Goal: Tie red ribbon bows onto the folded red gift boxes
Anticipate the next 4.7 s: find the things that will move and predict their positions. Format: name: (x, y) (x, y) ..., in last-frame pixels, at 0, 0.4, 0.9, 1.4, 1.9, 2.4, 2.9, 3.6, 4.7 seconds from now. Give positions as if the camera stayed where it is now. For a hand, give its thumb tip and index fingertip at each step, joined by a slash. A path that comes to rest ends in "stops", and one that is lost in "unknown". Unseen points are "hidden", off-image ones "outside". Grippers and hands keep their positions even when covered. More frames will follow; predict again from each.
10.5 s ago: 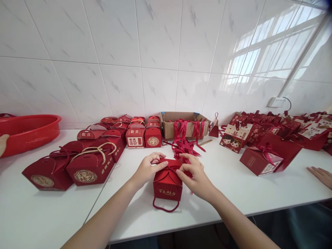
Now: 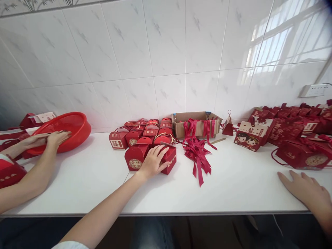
red gift box with gold lettering: (165, 158) (182, 163) (185, 153) (185, 149) (186, 148) (187, 148) (189, 145) (189, 145) (187, 152)
red satin ribbon: hidden hidden hidden (193, 126) (193, 126) (209, 124) (206, 121) (192, 131) (199, 143)
left hand: (169, 162)/(169, 150) (178, 164)/(184, 157) (182, 159)/(184, 149) (184, 159)/(182, 149) (184, 158)/(177, 144) (184, 157)/(179, 144) (179, 147)/(176, 135) (191, 128)/(188, 135) (189, 143)/(188, 144)

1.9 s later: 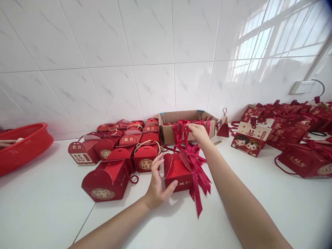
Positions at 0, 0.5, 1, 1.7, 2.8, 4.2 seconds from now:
red satin ribbon: (186, 131) (207, 130) (207, 131) (186, 152) (195, 158) (189, 148)
left hand: (174, 180)/(165, 162) (175, 180)/(167, 161) (167, 168)/(162, 149) (184, 147)/(180, 158) (181, 160)/(180, 159) (175, 157)/(169, 159)
right hand: (188, 125)/(185, 125) (213, 121)/(208, 118) (209, 133)/(195, 122) (194, 155)/(184, 144) (195, 153)/(200, 157) (184, 138)/(185, 141)

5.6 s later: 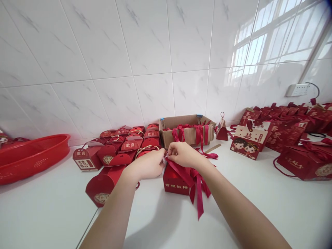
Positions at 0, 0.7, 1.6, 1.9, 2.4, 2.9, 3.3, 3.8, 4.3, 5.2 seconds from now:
red gift box with gold lettering: (177, 178) (176, 179) (176, 179) (176, 179) (176, 179) (176, 179) (176, 179) (176, 179) (171, 189) (171, 192)
red satin ribbon: (177, 167) (176, 158) (177, 158) (175, 161) (172, 162) (170, 163) (173, 163) (171, 165) (166, 171) (165, 173)
left hand: (165, 163)/(162, 165) (157, 135)/(155, 139) (130, 122)/(130, 124) (121, 123)/(122, 125) (112, 124)/(115, 126) (110, 121)/(109, 124) (122, 122)/(125, 120) (137, 129)/(133, 113) (147, 130)/(138, 115) (147, 130)/(142, 118)
right hand: (171, 158)/(170, 157) (189, 153)/(181, 151) (190, 159)/(189, 153) (197, 152)/(206, 155) (197, 153)/(210, 153) (211, 148)/(221, 153) (204, 121)/(200, 129) (213, 109)/(194, 121) (190, 127)/(187, 122) (192, 127)/(186, 120)

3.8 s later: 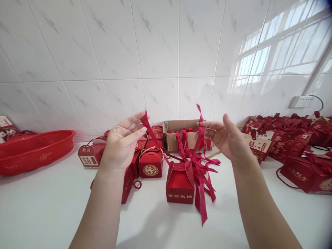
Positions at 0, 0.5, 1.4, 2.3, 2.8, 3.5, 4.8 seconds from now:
red gift box with gold lettering: (180, 184) (176, 191) (176, 194) (181, 195) stops
red satin ribbon: (179, 166) (175, 172) (174, 173) (179, 174) (182, 143) (179, 151) (182, 182)
left hand: (148, 129)/(145, 114) (159, 131)/(151, 116) (159, 131)/(155, 120) (165, 135)/(160, 118) (178, 142)/(159, 114) (176, 142)/(170, 129) (125, 184)/(142, 175)
right hand: (222, 116)/(202, 126) (199, 132)/(196, 126) (201, 131)/(196, 125) (201, 128)/(198, 125) (186, 140)/(179, 135) (189, 147)/(177, 148) (237, 195)/(234, 194)

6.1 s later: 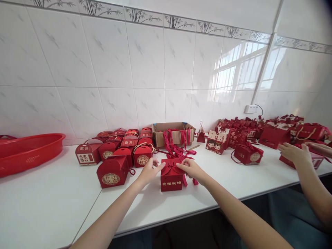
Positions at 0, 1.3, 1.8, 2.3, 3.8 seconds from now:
red gift box with gold lettering: (172, 176) (172, 184) (172, 183) (170, 183) (239, 149)
red satin ribbon: (172, 165) (172, 167) (172, 168) (171, 169) (242, 142)
left hand: (165, 163)/(161, 165) (170, 169)/(176, 168) (171, 166)/(173, 169) (164, 165)/(161, 173) (165, 168)/(163, 158)
right hand: (177, 164)/(183, 167) (171, 170)/(175, 172) (176, 170)/(176, 172) (182, 169)/(183, 171) (234, 178)/(238, 172)

